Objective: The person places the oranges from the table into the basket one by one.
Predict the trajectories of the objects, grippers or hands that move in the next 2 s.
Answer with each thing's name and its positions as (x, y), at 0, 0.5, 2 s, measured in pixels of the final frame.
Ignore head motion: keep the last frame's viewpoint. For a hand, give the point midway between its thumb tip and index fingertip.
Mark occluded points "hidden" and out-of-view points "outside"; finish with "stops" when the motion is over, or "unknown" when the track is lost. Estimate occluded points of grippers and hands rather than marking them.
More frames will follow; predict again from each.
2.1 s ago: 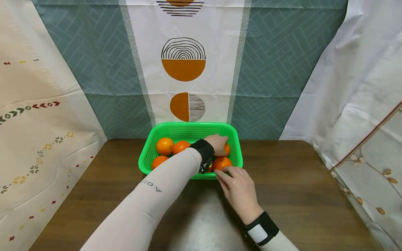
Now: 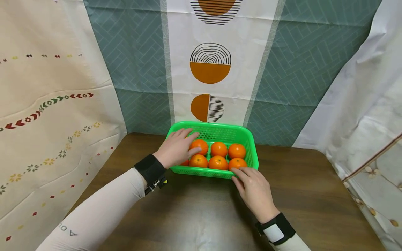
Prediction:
left hand: (198, 142) (190, 148) (181, 161)

